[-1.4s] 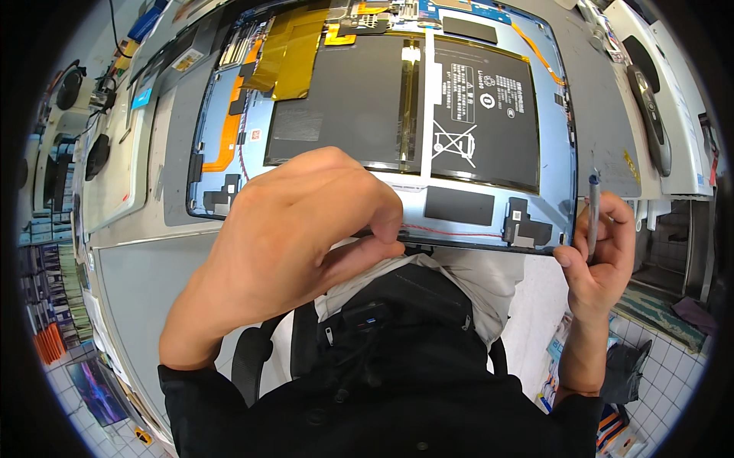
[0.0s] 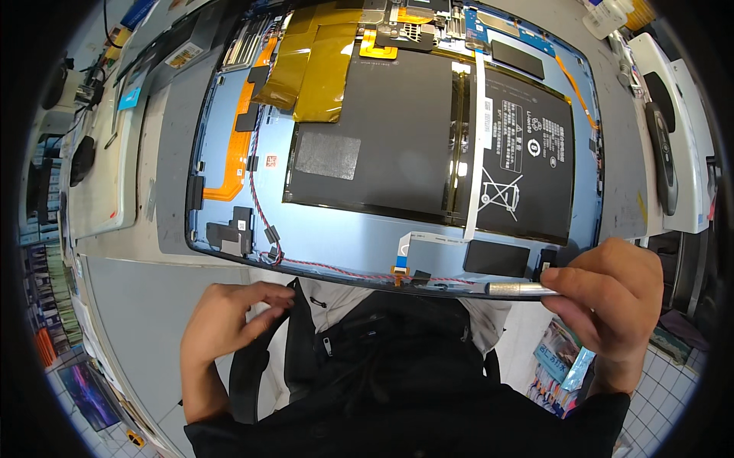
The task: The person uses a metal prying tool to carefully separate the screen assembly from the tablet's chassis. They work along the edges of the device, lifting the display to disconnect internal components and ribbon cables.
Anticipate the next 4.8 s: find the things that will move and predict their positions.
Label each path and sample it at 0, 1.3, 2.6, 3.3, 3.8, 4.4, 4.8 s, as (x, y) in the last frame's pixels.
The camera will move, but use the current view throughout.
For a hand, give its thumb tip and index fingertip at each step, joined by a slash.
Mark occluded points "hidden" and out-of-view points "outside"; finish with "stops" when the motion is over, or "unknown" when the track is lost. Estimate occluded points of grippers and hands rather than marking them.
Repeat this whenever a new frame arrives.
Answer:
metal prying knife: (534, 290) (500, 285) (578, 308) (587, 302) (600, 305) stops
left hand: (279, 311)/(285, 293) (355, 344)/(358, 326) (288, 378)/(254, 363) (471, 329)/(483, 289) (493, 299)/(498, 281) stops
right hand: (534, 307)/(558, 281) (507, 297)/(519, 266) (571, 322)/(590, 296) (591, 319)/(599, 301) (603, 321)/(610, 302) (612, 320)/(616, 301) (614, 321)/(616, 299)

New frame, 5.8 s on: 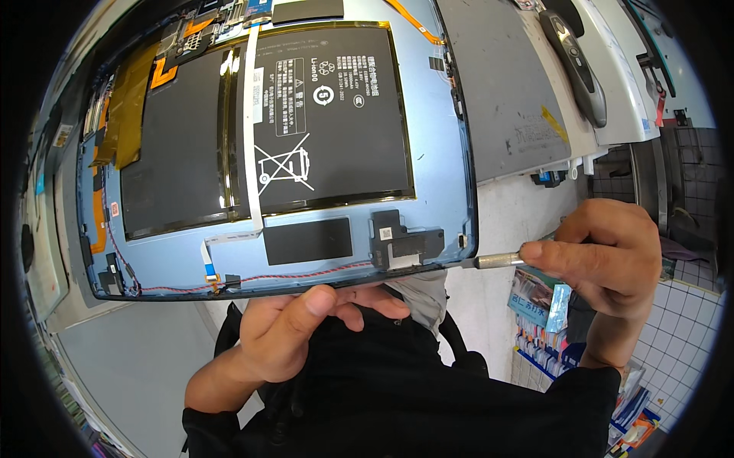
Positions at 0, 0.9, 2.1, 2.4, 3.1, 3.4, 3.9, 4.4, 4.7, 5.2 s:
metal prying knife: (512, 259) (513, 264) (508, 262) (494, 262) (497, 259) (495, 260) (477, 264) (489, 266) (486, 265) (460, 269)
left hand: (320, 290)/(374, 263) (321, 291)/(372, 260) (318, 291)/(372, 262) (311, 293)/(370, 261) (311, 293)/(367, 253) (312, 292)/(364, 247) (307, 293)/(361, 249) (291, 294)/(355, 247) (293, 294)/(358, 247) (276, 295)/(347, 252)
right hand: (538, 273)/(526, 249) (530, 280)/(525, 254) (537, 278)/(521, 250) (530, 276)/(510, 252) (540, 270)/(514, 247) (532, 271)/(508, 247) (516, 279)/(492, 253) (523, 280)/(500, 255) (521, 282)/(495, 251) (499, 280)/(480, 260)

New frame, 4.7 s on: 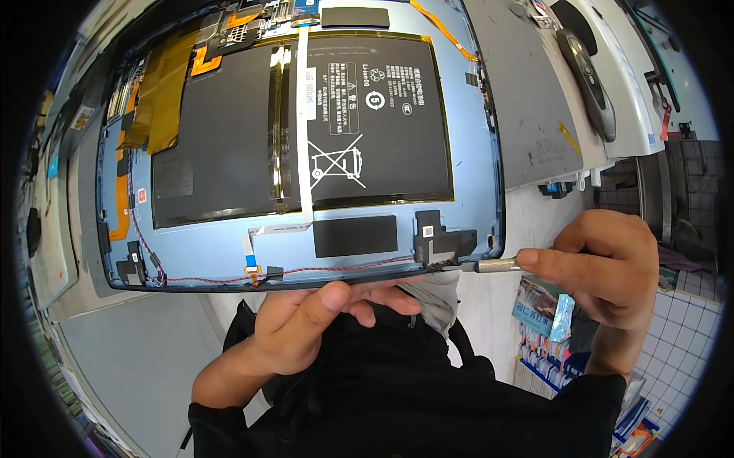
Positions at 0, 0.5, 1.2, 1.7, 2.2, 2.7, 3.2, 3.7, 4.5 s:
metal prying knife: (509, 264) (487, 268) (467, 267) (479, 268) (457, 267) (468, 269) (457, 279) (454, 290) (457, 276)
left hand: (337, 287)/(388, 246) (320, 288)/(377, 251) (322, 286)/(380, 253) (321, 286)/(379, 254) (269, 295)/(337, 268) (271, 295)/(341, 271) (276, 295)/(345, 273) (278, 292)/(342, 271) (242, 295)/(301, 270)
right hand: (539, 281)/(519, 251) (521, 279)/(506, 259) (507, 281)/(485, 261) (510, 280)/(490, 261) (496, 275)/(473, 260) (499, 282)/(478, 264) (501, 302)/(472, 275) (494, 317)/(459, 285) (492, 291)/(467, 272)

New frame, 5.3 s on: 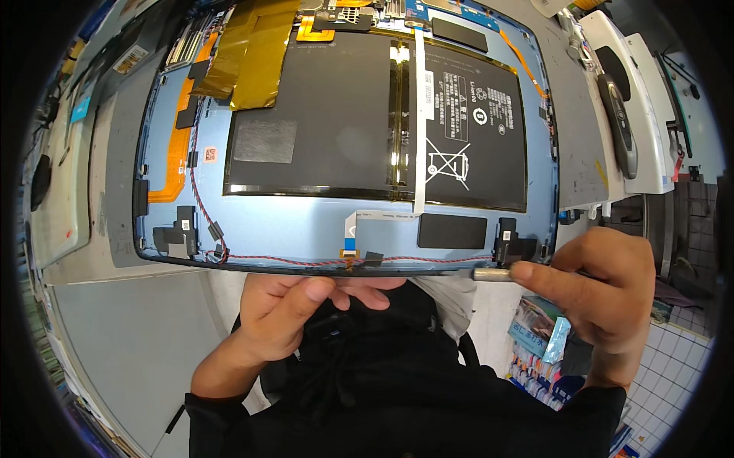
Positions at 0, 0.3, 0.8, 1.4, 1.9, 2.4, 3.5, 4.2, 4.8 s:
metal prying knife: (505, 275) (504, 273) (469, 272) (473, 274) (426, 267) (416, 268) (318, 260) (207, 248) (190, 253)
left hand: (322, 282)/(367, 260) (323, 280)/(372, 254) (329, 276)/(376, 252) (332, 289)/(376, 284) (338, 291)/(386, 280) (344, 294)/(389, 273) (348, 300)/(393, 279) (352, 298)/(372, 297) (344, 304)/(369, 301)
right hand: (535, 284)/(522, 270) (535, 286)/(517, 269) (510, 287)/(491, 267) (508, 293)/(487, 269) (472, 281)/(446, 261) (464, 291)/(424, 258) (387, 283)/(318, 253) (286, 274)/(193, 238) (261, 286)/(177, 244)

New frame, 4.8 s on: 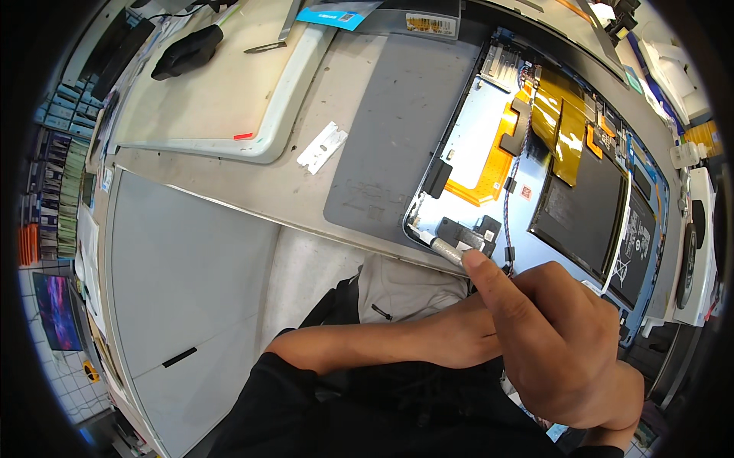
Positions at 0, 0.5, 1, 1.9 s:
metal prying knife: (458, 258) (458, 253) (462, 255) (470, 242)
left hand: (534, 337)/(540, 339) (530, 331)/(530, 335) (526, 335)/(531, 334) (533, 338)/(569, 318)
right hand: (509, 308)/(479, 250) (506, 314)/(477, 251) (516, 307)/(485, 258) (524, 276)/(498, 238)

